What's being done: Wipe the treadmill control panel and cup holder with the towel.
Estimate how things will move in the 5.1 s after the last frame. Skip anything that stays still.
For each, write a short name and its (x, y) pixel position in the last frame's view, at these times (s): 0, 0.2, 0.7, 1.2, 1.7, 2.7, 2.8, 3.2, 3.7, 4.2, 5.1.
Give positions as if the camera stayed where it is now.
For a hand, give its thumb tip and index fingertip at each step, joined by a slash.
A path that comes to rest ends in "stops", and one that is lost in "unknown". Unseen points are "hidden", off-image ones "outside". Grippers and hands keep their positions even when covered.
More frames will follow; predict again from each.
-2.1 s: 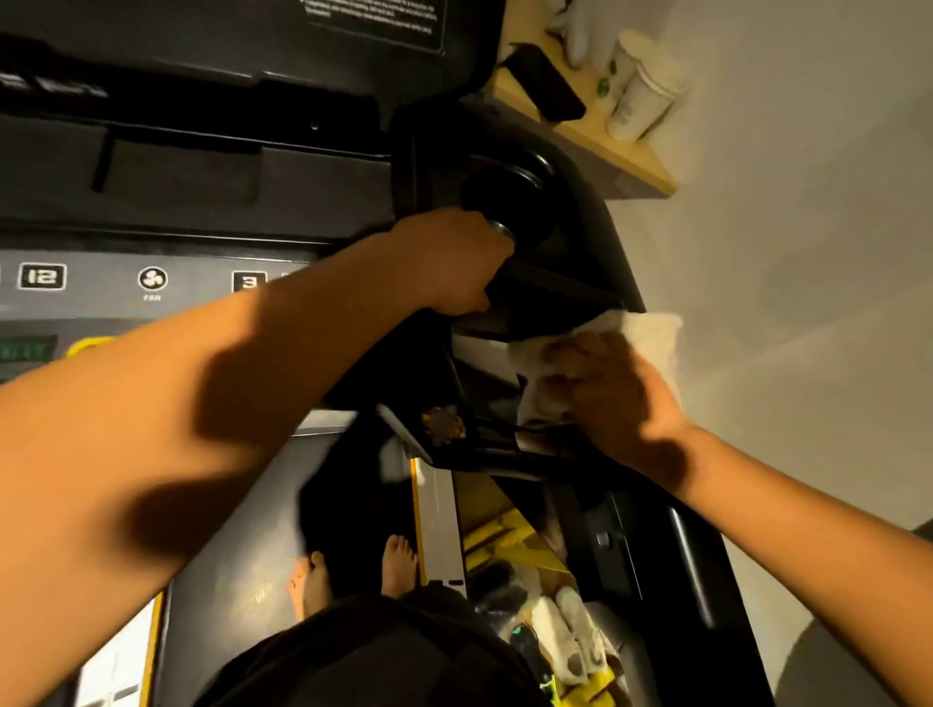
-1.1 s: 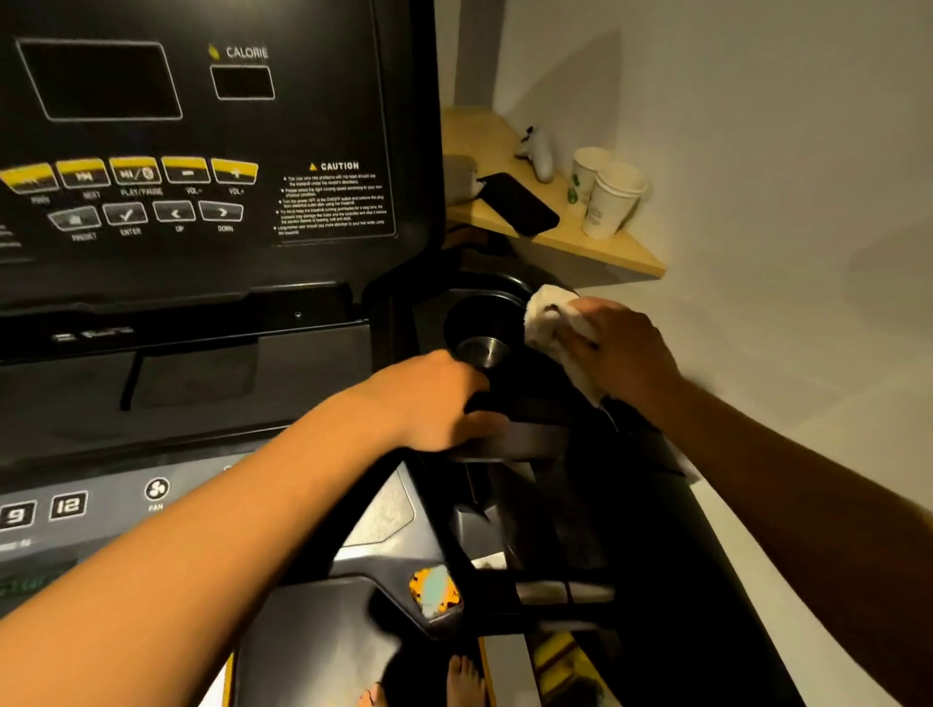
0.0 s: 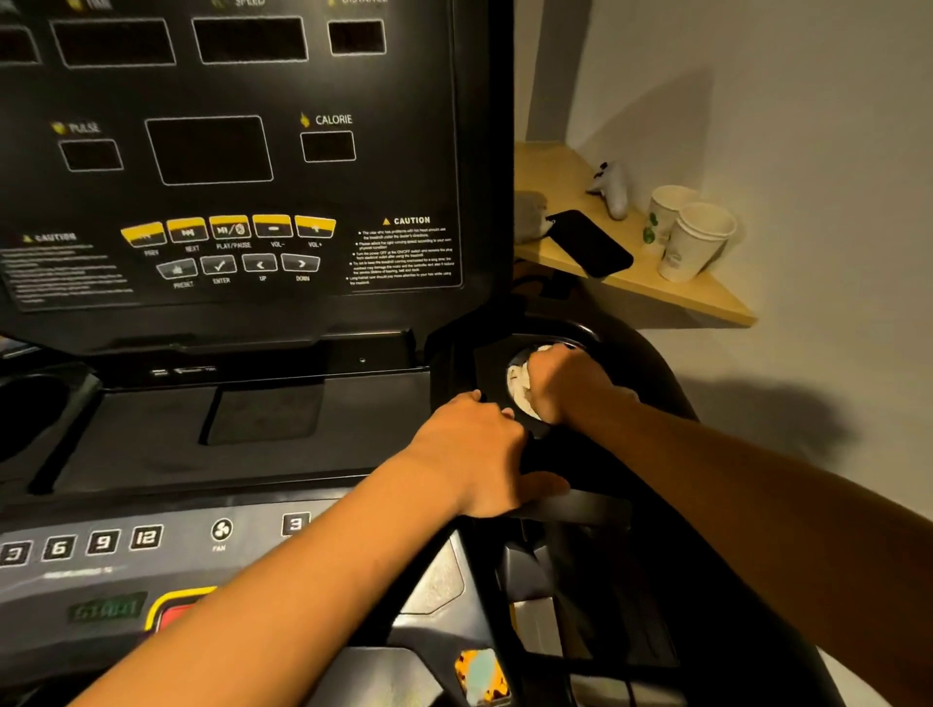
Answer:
white towel: (522, 385) (525, 394) (530, 401) (628, 352) (567, 326) (479, 355) (465, 349) (568, 458) (617, 493) (479, 445) (532, 375)
left hand: (566, 480)/(506, 452) (566, 479)/(503, 447) (573, 489)/(512, 444) (572, 480)/(507, 452) (563, 485)/(528, 429) (481, 429)/(472, 341) (467, 430)/(464, 363) (402, 412)/(435, 388) (418, 429)/(450, 396) (464, 446)/(460, 402) (482, 451)/(467, 414)
right hand: (525, 399)/(532, 373) (542, 406)/(523, 385) (552, 402)/(554, 394) (641, 376)/(635, 347) (548, 358)/(495, 323) (488, 358)/(473, 327) (478, 360)/(464, 334) (567, 479)/(557, 431) (635, 523)/(601, 465) (477, 435)/(466, 399) (495, 349)/(481, 326)

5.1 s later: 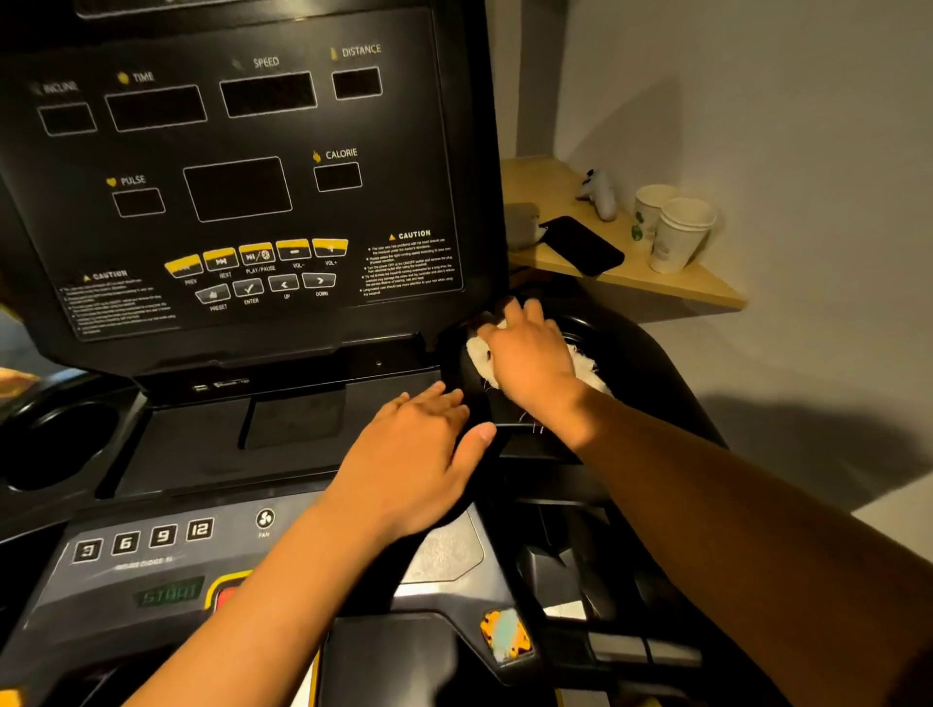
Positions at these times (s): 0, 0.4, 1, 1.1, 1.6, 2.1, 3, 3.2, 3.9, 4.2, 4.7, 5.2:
white towel: (536, 367) (620, 360) (594, 319) (560, 312) (621, 365) (755, 552) outside (756, 580) (716, 557) (742, 601) outside (761, 600)
left hand: (490, 427)/(477, 404) (494, 413)/(475, 419) (576, 484)/(574, 414) (581, 486)/(579, 413) (594, 492)/(585, 413) (680, 502)/(674, 424) (674, 491)/(661, 428) (675, 487)/(663, 427) (668, 665)/(639, 577) (646, 676)/(620, 615) (664, 706)/(626, 600) outside/(715, 671)
right hand: (500, 346)/(486, 326) (626, 342)/(630, 325) (597, 335)/(600, 300) (559, 330)/(555, 294) (604, 338)/(608, 313) (742, 519)/(752, 484) outside/(868, 662) (746, 596)/(776, 550) outside (753, 680)/(744, 612) outside (762, 557)/(780, 511)

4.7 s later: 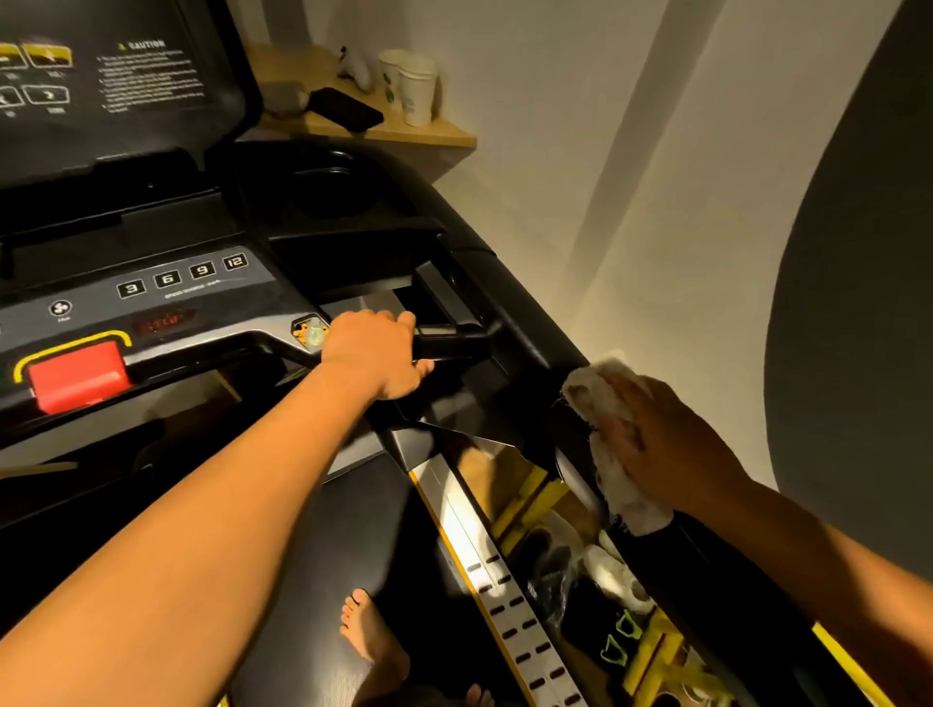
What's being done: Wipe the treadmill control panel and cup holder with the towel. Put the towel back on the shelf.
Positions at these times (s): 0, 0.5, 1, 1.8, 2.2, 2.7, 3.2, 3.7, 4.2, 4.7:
white towel: (609, 437) (491, 300) (574, 387) outside outside (667, 390) (631, 394) (663, 395) (523, 275) outside
left hand: (435, 358)/(407, 318) (476, 409)/(456, 321) (532, 392)/(502, 314) outside/(871, 662) outside/(905, 612) (651, 366)/(628, 362) (578, 347)/(597, 337) (632, 381)/(637, 357) (500, 250)/(459, 155) outside
right hand: (595, 408)/(594, 370) (481, 265)/(493, 245) (575, 349)/(588, 353) outside/(872, 696) outside (715, 380)/(687, 376) (713, 338)/(695, 308) (756, 341)/(734, 307) (543, 256)/(568, 187) outside

